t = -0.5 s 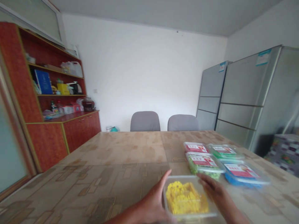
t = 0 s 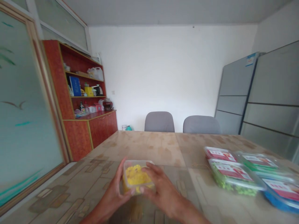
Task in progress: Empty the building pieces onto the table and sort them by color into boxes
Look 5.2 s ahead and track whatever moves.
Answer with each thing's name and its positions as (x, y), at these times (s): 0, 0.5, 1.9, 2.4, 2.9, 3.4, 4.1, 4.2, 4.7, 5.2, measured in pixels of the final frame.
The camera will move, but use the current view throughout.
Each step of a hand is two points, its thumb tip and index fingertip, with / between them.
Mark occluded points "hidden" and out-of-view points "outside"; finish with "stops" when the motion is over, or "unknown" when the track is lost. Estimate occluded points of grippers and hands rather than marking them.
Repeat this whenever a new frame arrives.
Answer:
clear rectangular plastic tub: (139, 178) (144, 183) (145, 187) (157, 205) (158, 207) (158, 204) (155, 194) (154, 194) stops
clear plastic lid: (139, 174) (145, 178) (144, 182) (156, 200) (157, 201) (158, 198) (155, 187) stops
bunch of yellow snowflake building pieces: (138, 176) (139, 184) (144, 187) (158, 202) (159, 203) (162, 202) (166, 198) (165, 194) (160, 192) (159, 190)
left hand: (136, 185)/(126, 160) (142, 196)/(128, 167) (133, 198)/(139, 176) outside/(159, 216) outside/(156, 223) (161, 220)/(159, 221) (169, 203)/(164, 197) (170, 202)/(163, 201) (169, 203)/(160, 209) (166, 204)/(164, 208)
right hand: (144, 190)/(143, 171) (134, 207)/(136, 178) (160, 196)/(155, 196) outside/(165, 223) outside outside/(181, 223) (178, 198)/(182, 206) (177, 200)/(179, 205) (173, 212)/(179, 213) (172, 213)/(176, 208)

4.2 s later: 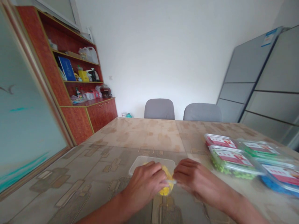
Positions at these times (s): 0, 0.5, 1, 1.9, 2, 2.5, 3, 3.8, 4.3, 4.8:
bunch of yellow snowflake building pieces: (164, 177) (158, 175) (158, 174) (161, 175) (161, 175) (161, 174) (161, 175) (159, 173) (159, 173) (154, 171)
left hand: (168, 184)/(161, 184) (167, 186)/(158, 191) (164, 188)/(162, 190) (168, 183)/(165, 186) (168, 181)/(164, 185) unknown
right hand: (175, 184)/(178, 188) (172, 195)/(177, 195) (170, 196)/(174, 190) (170, 189)/(173, 189) (170, 188)/(173, 188) (170, 183)/(175, 186) (169, 186)/(176, 190) (175, 182)/(171, 182) (175, 179)/(171, 177) (177, 176)/(171, 176)

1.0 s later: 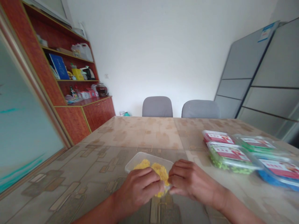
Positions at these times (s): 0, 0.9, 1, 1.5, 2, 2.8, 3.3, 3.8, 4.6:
bunch of yellow snowflake building pieces: (156, 173) (159, 174) (159, 174) (159, 172) (159, 174) (157, 171) (157, 171) (152, 169) (150, 171)
left hand: (162, 187)/(160, 189) (167, 182)/(163, 185) (166, 180)/(162, 184) unknown
right hand: (168, 194)/(172, 188) (168, 187)/(171, 187) (168, 186)/(172, 187) (169, 181)/(174, 184) (168, 185)/(174, 188) (173, 180)/(169, 180) (173, 177)/(170, 175) (176, 174)/(169, 174) (173, 175)/(170, 178)

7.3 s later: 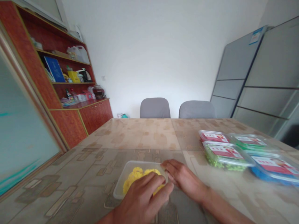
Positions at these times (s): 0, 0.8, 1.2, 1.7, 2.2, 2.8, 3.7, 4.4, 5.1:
clear rectangular plastic tub: (143, 183) (158, 183) (160, 183) (161, 183) (162, 184) (162, 183) (167, 192) (166, 191) (161, 184)
clear plastic lid: (143, 179) (156, 176) (158, 175) (158, 176) (160, 177) (161, 177) (166, 185) (162, 170) (117, 136)
bunch of yellow snowflake building pieces: (143, 179) (160, 181) (162, 182) (163, 182) (164, 183) (163, 181) (167, 189) (166, 190) (162, 184)
left hand: (165, 193)/(170, 183) (151, 187)/(156, 168) (148, 187)/(159, 169) (147, 186)/(159, 168) (149, 189)/(160, 168) (152, 190)/(160, 165) (152, 197)/(166, 171) (144, 178)/(161, 162) (119, 136)/(113, 126)
right hand: (165, 172)/(159, 171) (167, 170)/(158, 166) (173, 166)/(167, 169) (174, 166)/(170, 171) (172, 164)/(169, 167) (172, 158)/(172, 165) (168, 164)/(176, 172) (166, 168)/(166, 175) (166, 165)/(174, 175)

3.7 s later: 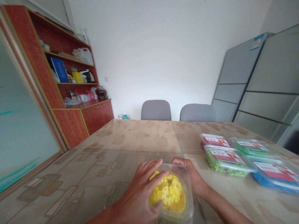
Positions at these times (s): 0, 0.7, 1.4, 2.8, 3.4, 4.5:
clear rectangular plastic tub: (168, 195) (166, 195) (162, 187) (148, 197) (107, 149) (97, 143)
clear plastic lid: (168, 188) (164, 172) (119, 137) outside stops
bunch of yellow snowflake building pieces: (167, 192) (167, 193) (163, 187) (148, 198) (107, 150) (120, 165)
left hand: (153, 200)/(167, 175) (145, 181)/(162, 165) (121, 137)/(116, 128) (119, 186)/(134, 176) (96, 149)/(96, 141) (93, 151)/(91, 135)
right hand: (169, 167)/(177, 175) (167, 171)/(166, 178) (167, 168)/(174, 179) (159, 176)/(164, 189) (162, 173)/(159, 179) (160, 176)/(158, 173)

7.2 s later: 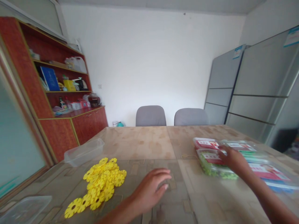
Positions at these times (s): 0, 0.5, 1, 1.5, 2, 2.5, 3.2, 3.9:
labeled clear box of lime-green pieces: (216, 164) (215, 163) (174, 187) (166, 207) (165, 207) (165, 207) (164, 201) (166, 201)
left hand: (164, 185)/(171, 178) (167, 198)/(176, 191) (163, 211)/(160, 169) outside/(146, 182) outside/(149, 192) outside/(155, 189) outside/(150, 181) outside/(154, 193)
right hand: (219, 151)/(218, 148) (217, 153)/(216, 151) (177, 167)/(181, 177) (167, 182)/(171, 193) (144, 181)/(155, 186) (147, 177)/(150, 186) (150, 168)/(148, 168) (176, 179)/(175, 185)

